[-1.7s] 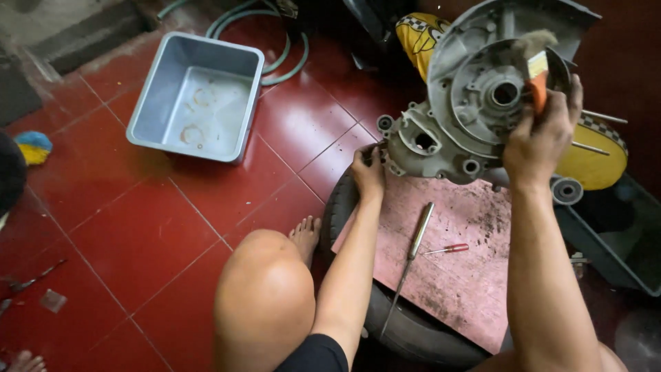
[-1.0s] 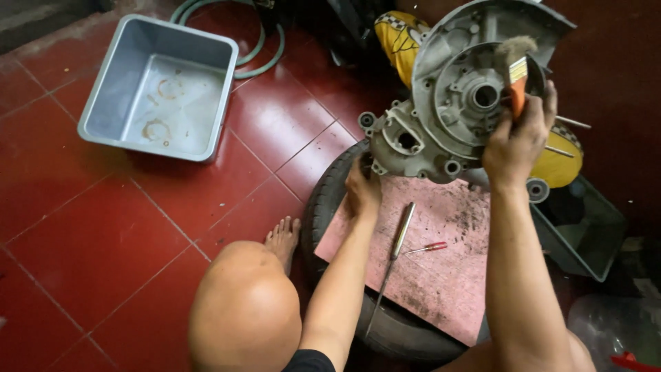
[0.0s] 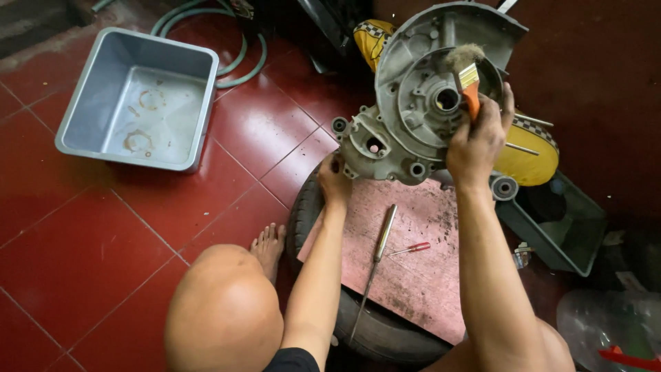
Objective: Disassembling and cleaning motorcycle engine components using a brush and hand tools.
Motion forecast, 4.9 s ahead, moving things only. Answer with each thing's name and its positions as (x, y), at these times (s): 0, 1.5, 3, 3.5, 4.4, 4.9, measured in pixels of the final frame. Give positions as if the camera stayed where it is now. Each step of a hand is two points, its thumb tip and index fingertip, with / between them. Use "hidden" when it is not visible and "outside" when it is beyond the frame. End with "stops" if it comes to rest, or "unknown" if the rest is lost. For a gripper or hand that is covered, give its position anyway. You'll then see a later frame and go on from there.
gray metal engine crankcase: (432, 107) (438, 187) (462, 239) (465, 245) (495, 236) (500, 232)
orange-handled paintbrush: (470, 81) (430, 223) (463, 298) stops
long silver screwdriver: (375, 267) (375, 267) (375, 267) (375, 267) (455, 307) (417, 310)
left hand: (342, 154)/(344, 157) (414, 177)/(399, 127) (474, 281)/(518, 200) (482, 281)/(518, 206) (471, 251)/(487, 226) (469, 232)/(482, 223)
right hand: (465, 115)/(467, 105) (433, 227)/(445, 204) (378, 298)/(373, 281) (393, 331)/(381, 315) (507, 330)/(509, 315) (476, 311)/(476, 295)

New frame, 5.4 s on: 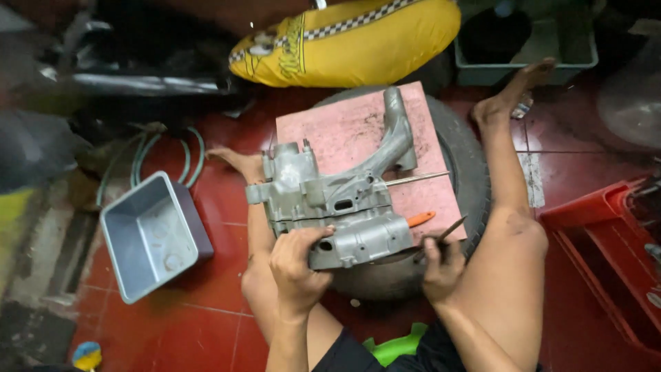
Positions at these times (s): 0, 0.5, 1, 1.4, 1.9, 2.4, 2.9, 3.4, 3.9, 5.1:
gray metal engine crankcase: (336, 202) (327, 209) (313, 216) (309, 223) (307, 225) (313, 217) (316, 216) (317, 220) (314, 224) (312, 155)
long silver screwdriver: (442, 240) (461, 221) (487, 286) (491, 275) (480, 230) (444, 244) (483, 245) (483, 277) (568, 208) (435, 179)
left hand: (330, 250)/(330, 229) (340, 283)/(337, 259) (350, 286)/(342, 267) (349, 293)/(344, 266) (344, 293)/(343, 268) (344, 282)/(340, 254) (355, 287)/(352, 261) (351, 284)/(345, 262) (336, 275)/(332, 254) (258, 120)/(250, 110)
right hand: (431, 244)/(430, 238) (444, 239)/(459, 206) (551, 324)/(517, 286) (558, 315)/(511, 279) (503, 218)/(532, 219) (482, 269)/(485, 230) (472, 251)/(486, 224) (453, 289)/(448, 250) (540, 241)/(539, 226) (415, 236)/(409, 218)

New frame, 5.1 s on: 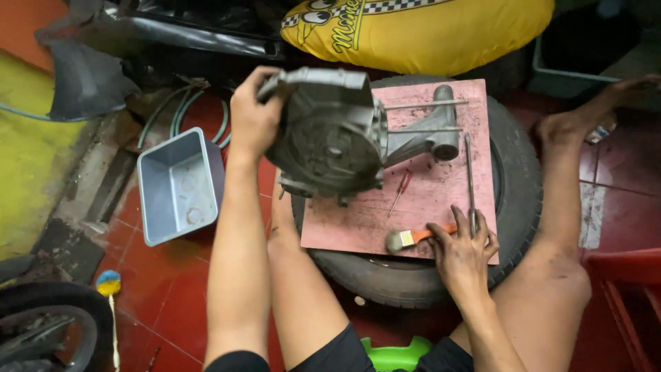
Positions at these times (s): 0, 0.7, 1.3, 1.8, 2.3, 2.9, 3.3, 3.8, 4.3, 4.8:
gray metal engine crankcase: (339, 136) (346, 132) (344, 135) (346, 134) (352, 137) (354, 139) (354, 142) (361, 149) (352, 162) (352, 162)
orange-handled paintbrush: (418, 237) (398, 203) (285, 297) (283, 241) (322, 236) (291, 216) (402, 241) (412, 249) (456, 225) (445, 221)
long silver screwdriver: (471, 188) hidden hidden (462, 203) stops
small red-handled screwdriver: (400, 191) (400, 191) (400, 191) (400, 191) (400, 191) (400, 191) (400, 191) (400, 191) (386, 203) (371, 216)
left hand: (289, 89)/(282, 78) (291, 95)/(271, 78) (285, 96)/(266, 82) (283, 95)/(266, 88) (286, 105)/(269, 93) (289, 107)/(271, 94) (290, 117)/(274, 91) (322, 143)/(308, 124) (330, 211)/(313, 186) (400, 203)/(382, 201)
right hand: (434, 244)/(432, 225) (413, 225)/(419, 207) (283, 274)/(307, 264) (305, 265)/(315, 266) (328, 261)/(334, 262) (304, 234)/(315, 237) (398, 248)/(403, 231) (406, 251)/(409, 225) (454, 232)/(460, 216) (445, 232)/(449, 216)

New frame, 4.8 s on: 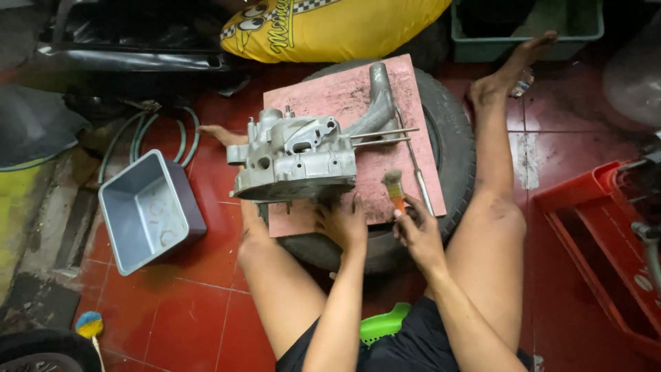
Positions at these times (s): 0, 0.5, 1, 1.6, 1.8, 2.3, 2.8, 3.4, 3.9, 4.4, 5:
gray metal engine crankcase: (305, 155) (305, 155) (305, 155) (305, 155) (305, 155) (305, 155) (305, 155) (305, 155) (305, 155) (320, 165) (315, 166)
orange-handled paintbrush: (398, 202) (407, 199) (369, 260) (340, 254) (356, 239) (342, 268) (367, 230) (356, 248) (349, 231) (327, 232) (308, 234)
small red-handled screwdriver: (331, 218) (319, 228) (305, 237) (327, 254) (323, 248) (304, 250) (311, 244) (329, 253) (219, 244) (281, 143) (281, 141)
left hand: (358, 194)/(342, 195) (328, 221)/(328, 224) (302, 241)/(308, 236) (324, 260)/(330, 245) (319, 262)/(323, 255) (299, 260)/(308, 254) (309, 253)/(314, 255) (323, 267)/(328, 264) (215, 260)/(221, 263) (265, 159)/(282, 166) (269, 162)/(277, 158)
right hand: (401, 211)/(403, 196) (406, 215)/(411, 198) (382, 277)/(370, 255) (355, 271)/(347, 250) (363, 269)/(361, 248) (357, 281)/(360, 246) (376, 252)/(372, 235) (369, 276)/(365, 254) (360, 270)/(359, 234) (295, 255)/(296, 237) (301, 242)/(304, 230)

